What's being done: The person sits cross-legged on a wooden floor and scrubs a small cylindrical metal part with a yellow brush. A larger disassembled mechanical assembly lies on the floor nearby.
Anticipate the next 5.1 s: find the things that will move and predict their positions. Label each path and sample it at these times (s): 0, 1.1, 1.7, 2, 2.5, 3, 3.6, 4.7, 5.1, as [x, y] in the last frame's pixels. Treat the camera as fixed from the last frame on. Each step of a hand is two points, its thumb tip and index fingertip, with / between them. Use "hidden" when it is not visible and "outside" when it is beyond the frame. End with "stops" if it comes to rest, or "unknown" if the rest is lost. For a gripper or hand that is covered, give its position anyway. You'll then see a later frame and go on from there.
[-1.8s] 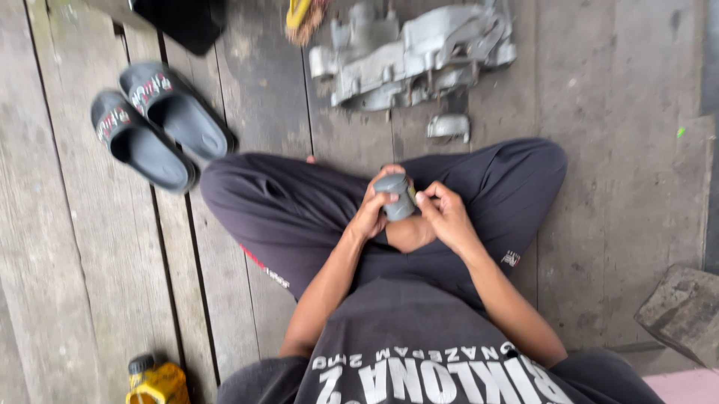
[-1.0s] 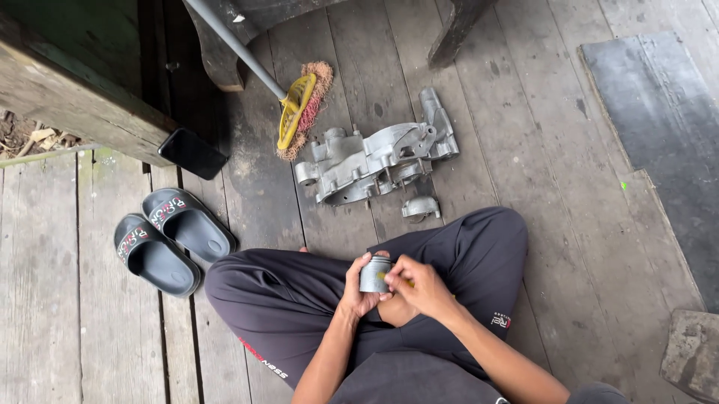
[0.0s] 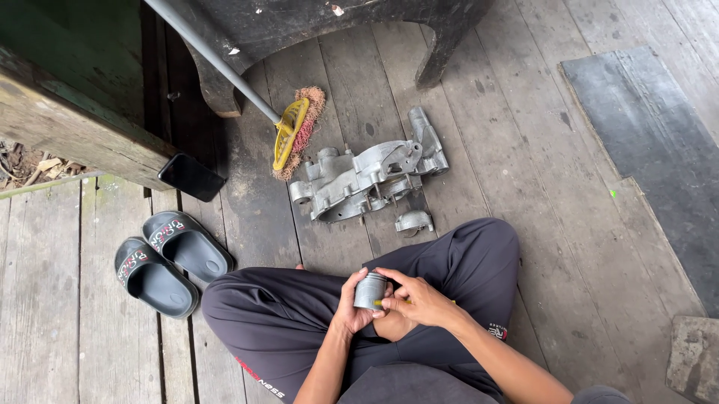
small gray metal piston: [371, 292] [369, 292] [369, 290] [368, 290] [365, 290] [367, 288] [367, 291] [358, 284] [356, 283]
small yellow brush: [382, 303] [392, 289] [393, 283] [392, 279] [386, 304] [381, 269] [378, 293] [387, 294] [389, 282]
left hand: [363, 264]/[383, 272] [362, 271]/[384, 280] [361, 269]/[382, 278] [360, 267]/[382, 279] [357, 268]/[379, 277] [360, 266]/[382, 275] [359, 269]/[382, 279] [349, 263]/[372, 267] [345, 257]/[369, 266]
right hand: [385, 302]/[377, 271] [388, 292]/[376, 271] [387, 286]/[377, 268] [386, 280]/[378, 267] [382, 308]/[376, 269] [385, 275]/[381, 273] [384, 296]/[378, 271] [380, 296]/[378, 294] [381, 284]/[382, 282]

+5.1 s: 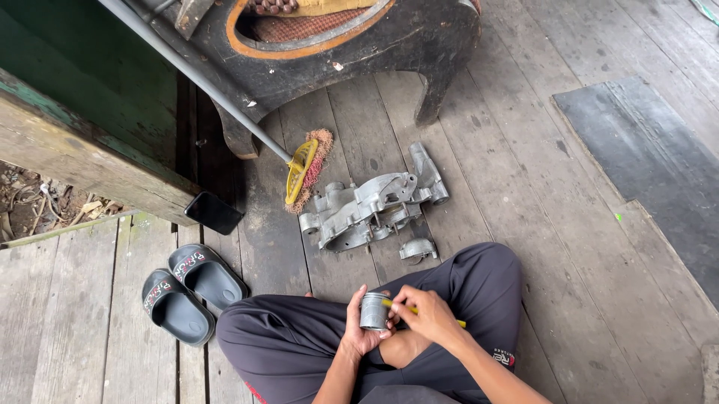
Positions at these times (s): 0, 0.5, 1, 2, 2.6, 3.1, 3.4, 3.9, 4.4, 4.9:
small yellow brush: [403, 307] [403, 305] [399, 306] [395, 310] [396, 306] [395, 302] [396, 302] [386, 307] [389, 316] [388, 321]
right hand: [396, 309]/[397, 308] [395, 306]/[397, 306] [393, 308]/[395, 308] [390, 314]/[392, 313] [391, 308]/[394, 308] [388, 304]/[391, 302] [390, 305]/[393, 303] [389, 310]/[391, 310] [387, 318]/[389, 317] [386, 325]/[388, 323]

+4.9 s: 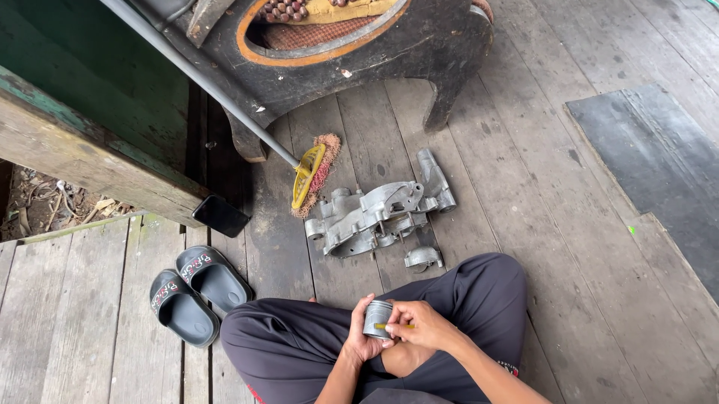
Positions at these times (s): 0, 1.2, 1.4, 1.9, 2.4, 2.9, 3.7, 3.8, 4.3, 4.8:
small yellow brush: [392, 327] [399, 308] [388, 320] [389, 319] [394, 317] [397, 311] [400, 307] [389, 324] [390, 324] [391, 313]
right hand: [391, 331]/[392, 329] [395, 310]/[397, 310] [390, 324]/[392, 323] [391, 324]/[394, 324] [391, 322]/[394, 321] [392, 316]/[395, 316] [396, 311]/[399, 311] [392, 328]/[396, 326] [394, 328]/[397, 327] [394, 317]/[396, 318]

